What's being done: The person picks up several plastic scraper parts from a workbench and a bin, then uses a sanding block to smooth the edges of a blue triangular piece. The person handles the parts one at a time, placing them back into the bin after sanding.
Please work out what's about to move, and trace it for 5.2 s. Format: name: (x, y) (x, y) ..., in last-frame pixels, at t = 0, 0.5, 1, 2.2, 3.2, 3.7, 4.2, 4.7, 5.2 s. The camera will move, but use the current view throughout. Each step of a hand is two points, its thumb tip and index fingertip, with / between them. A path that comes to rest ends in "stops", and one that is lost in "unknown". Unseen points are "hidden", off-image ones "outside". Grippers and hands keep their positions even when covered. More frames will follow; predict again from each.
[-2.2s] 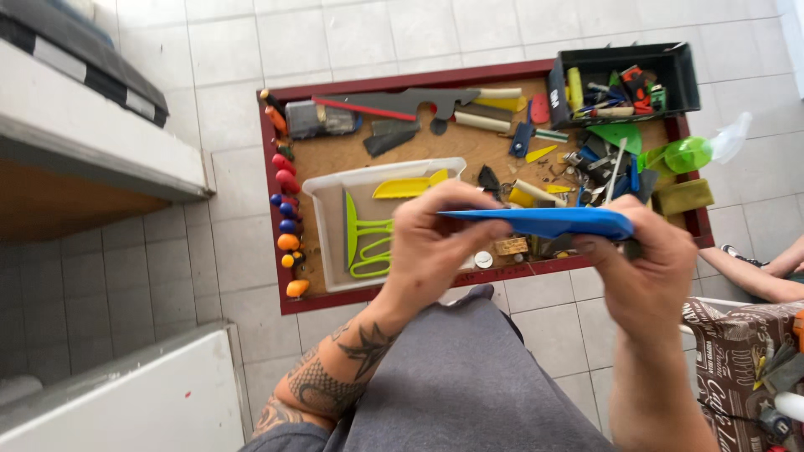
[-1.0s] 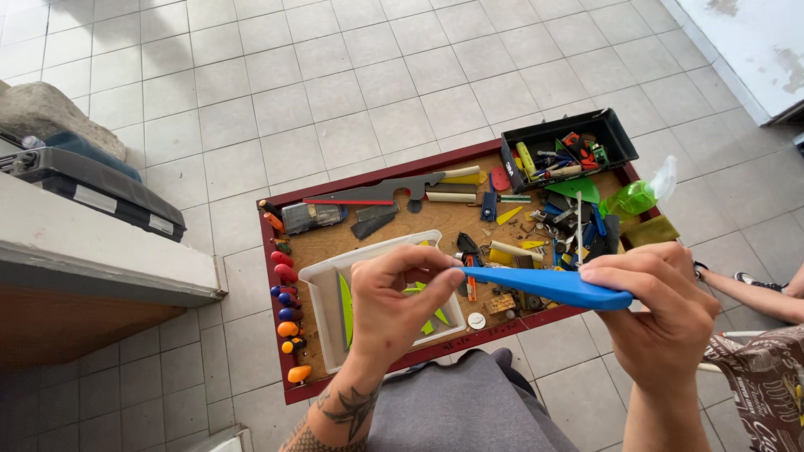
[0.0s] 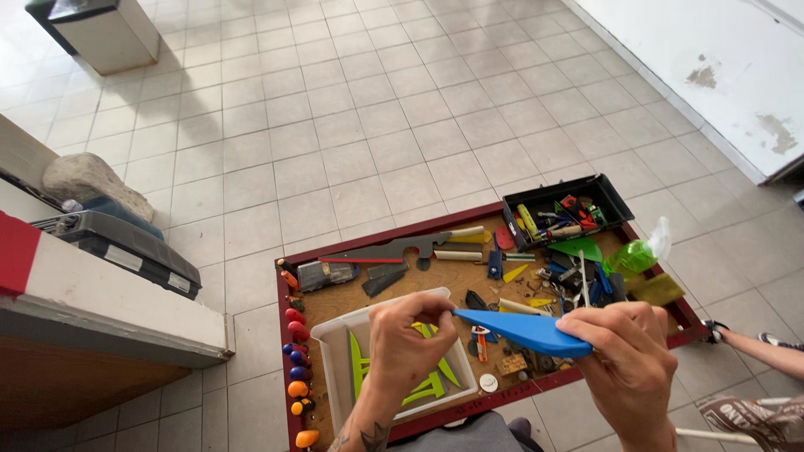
blue triangular plastic scraper: (533, 331) (508, 340) (489, 336) (510, 393) outside outside outside outside outside
dark grey sandpaper piece: hidden (530, 327) (539, 346) (549, 403) outside outside outside outside outside
left hand: (447, 315)/(457, 308) (434, 335)/(442, 334) (411, 344)/(417, 341) (451, 425)/(449, 425) outside outside outside outside outside/(762, 403)
right hand: (556, 339)/(561, 319) (527, 344)/(531, 327) (505, 344)/(507, 328) (530, 390)/(520, 379) outside outside outside outside outside

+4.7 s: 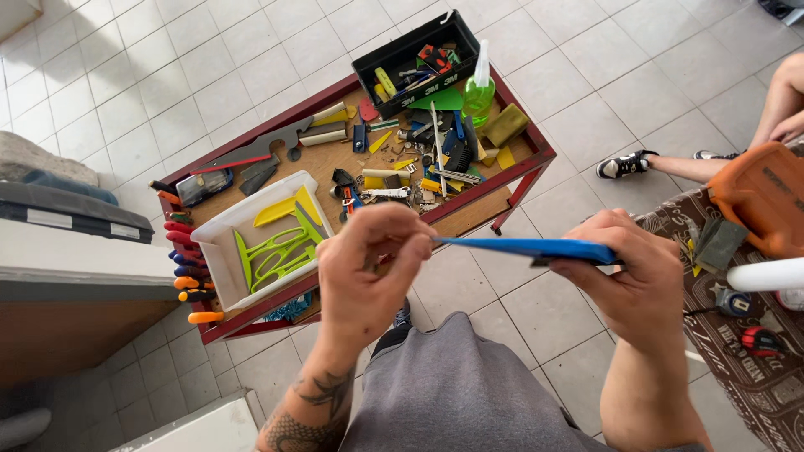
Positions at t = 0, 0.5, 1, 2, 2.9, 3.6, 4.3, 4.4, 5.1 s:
blue triangular plastic scraper: (538, 249) (428, 248) (416, 257) (428, 262) (402, 320) (404, 322) (406, 299) (404, 286) (403, 292)
dark grey sandpaper piece: (543, 262) (484, 254) (431, 247) hidden (455, 224) (478, 245) (472, 252) (461, 246) hidden
left hand: (427, 236)/(416, 221) (463, 272)/(445, 200) (426, 310)/(428, 298) (418, 308)/(429, 270) (387, 343)/(430, 347) (392, 338)/(446, 336) (405, 303)/(423, 286) (406, 286)/(408, 247) (389, 249)/(402, 255)
right hand: (546, 263)/(567, 253) (449, 281)/(444, 272) (437, 251)/(392, 245) (495, 211)/(456, 192) (482, 220)/(445, 210) (438, 253)/(449, 250) (453, 258)/(446, 235) (453, 256)/(445, 227) (430, 267)/(391, 245)

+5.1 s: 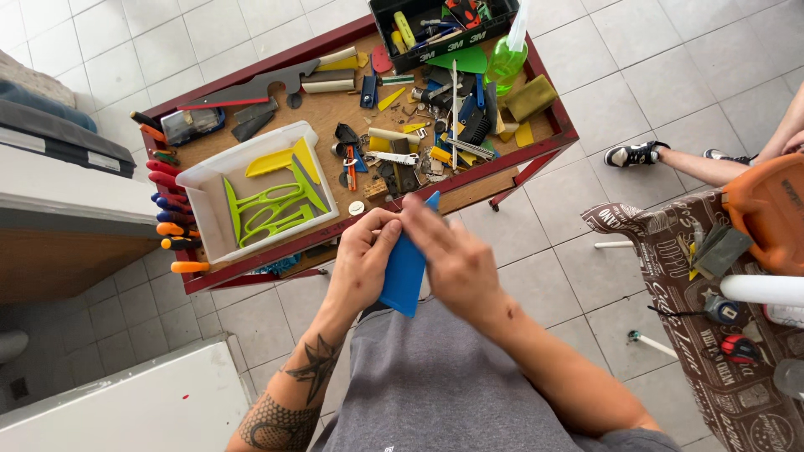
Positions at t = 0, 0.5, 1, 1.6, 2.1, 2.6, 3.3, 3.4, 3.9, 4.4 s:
blue triangular plastic scraper: (406, 266) (410, 255) (389, 295) (319, 252) (272, 221) (256, 188) (301, 168) (306, 169) (296, 160) (286, 196)
dark grey sandpaper piece: hidden hidden hidden hidden (262, 189) (300, 161) (353, 161) (358, 164) (302, 193) (266, 154)
left hand: (396, 219)/(409, 226) (390, 203)/(410, 230) (366, 248)/(392, 259) (321, 213)/(326, 215) (264, 179)/(282, 192) (243, 162)/(259, 167) (255, 138)/(262, 165) (254, 135)/(266, 163) (297, 171)/(299, 135) (288, 211)/(300, 189)
right hand: (438, 243)/(400, 216) (428, 249)/(393, 213) (415, 274)/(382, 244) (338, 242)/(305, 215) (290, 199)/(254, 168) (286, 171)/(283, 147) (328, 177)/(340, 183) (332, 179)/(345, 184) (293, 196)/(303, 185) (252, 159)/(259, 166)

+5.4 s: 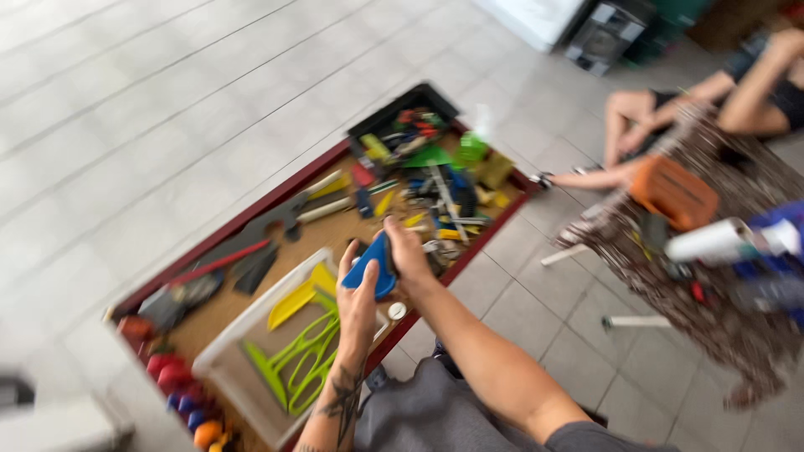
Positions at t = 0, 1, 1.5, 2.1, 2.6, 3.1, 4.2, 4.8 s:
blue triangular plastic scraper: (371, 266) (509, 255) (532, 254) (498, 298) (446, 346) (432, 373) (433, 368) (391, 372)
dark grey sandpaper piece: (392, 257) (521, 253) (560, 254) (552, 263) (503, 302) (523, 311) (536, 295) (443, 303)
left hand: (376, 262)/(360, 245) (516, 260)/(510, 271) (539, 262)/(539, 278) (505, 311)/(514, 335) (456, 354)/(465, 381) (418, 394)/(443, 402) (452, 379)/(346, 366) (416, 407)/(393, 328)
right hand: (382, 220)/(373, 236) (539, 216)/(513, 228) (573, 215)/(548, 227) (544, 247)/(547, 248) (473, 299)/(478, 297) (481, 347)/(474, 312) (482, 310)/(489, 305) (432, 317)/(437, 290)

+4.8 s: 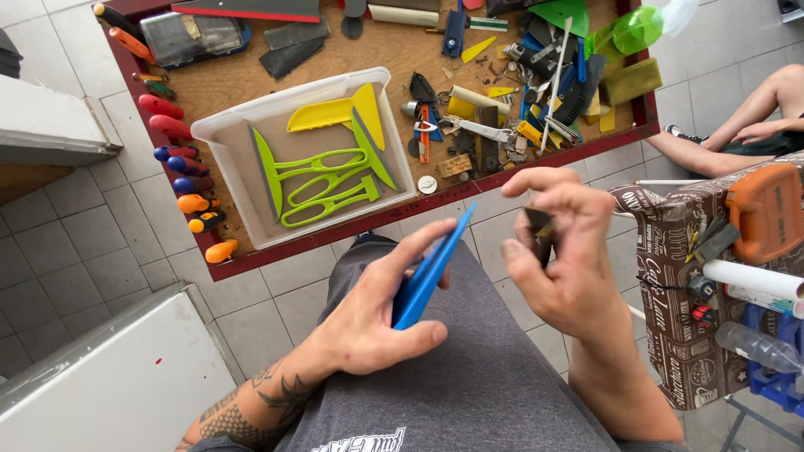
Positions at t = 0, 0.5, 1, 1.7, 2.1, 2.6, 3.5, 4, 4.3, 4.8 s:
blue triangular plastic scraper: (430, 274) (388, 249) (397, 242) (398, 250) (395, 248) (389, 240) (396, 246) (392, 257) (367, 265) (352, 265)
dark grey sandpaper piece: (539, 232) (474, 227) (470, 203) (455, 224) (450, 218) (448, 213) (475, 185) (492, 225) (504, 252) (471, 221)
left hand: (445, 329)/(451, 223) (396, 305)/(429, 212) (409, 295)/(422, 200) (404, 291)/(407, 219) (403, 286)/(399, 210) (400, 282)/(400, 207) (404, 290)/(418, 217) (384, 312)/(407, 237) (364, 322)/(399, 242) (356, 314)/(388, 243)
right hand: (509, 238)/(545, 215) (444, 204)/(454, 197) (429, 229)/(437, 206) (418, 272)/(395, 245) (417, 262)/(396, 230) (418, 255)/(393, 232) (448, 215)/(426, 192) (484, 151)/(468, 133) (467, 251)/(474, 200) (425, 227)/(449, 149)

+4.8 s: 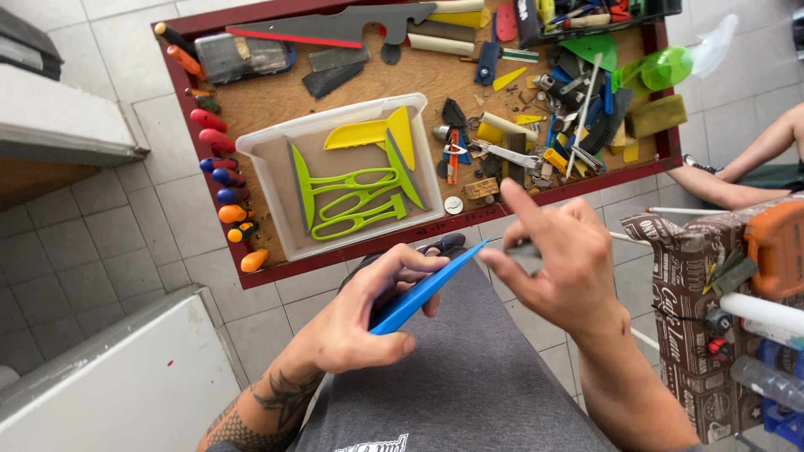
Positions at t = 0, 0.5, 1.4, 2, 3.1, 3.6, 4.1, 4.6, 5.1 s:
blue triangular plastic scraper: (417, 295) (420, 294) (325, 153) (315, 161) (315, 161) (315, 161) (315, 161) (315, 161) hidden
dark grey sandpaper piece: (524, 256) (507, 285) (524, 318) (578, 220) (635, 272) (638, 184) (576, 203) (538, 229) (564, 348)
green fan-shaped plastic scraper: (590, 50) (590, 50) (590, 50) (590, 50) (580, 60) (601, 96) (515, 172) (384, 146) (386, 145)
left hand: (417, 341)/(442, 273) (406, 298)/(427, 295) (348, 185)/(350, 166) (374, 204)/(376, 203) (538, 63)/(537, 72) (551, 101)/(546, 92) (505, 184)/(503, 168) (374, 165)/(379, 143) (381, 69)/(393, 47)
right hand: (477, 259)/(506, 188) (459, 281)/(461, 286) (523, 306)/(521, 302) (586, 177)/(583, 180) (635, 231)/(629, 234) (614, 133)/(603, 124) (536, 169)/(524, 173) (511, 182)/(505, 185) (577, 320)/(573, 322)

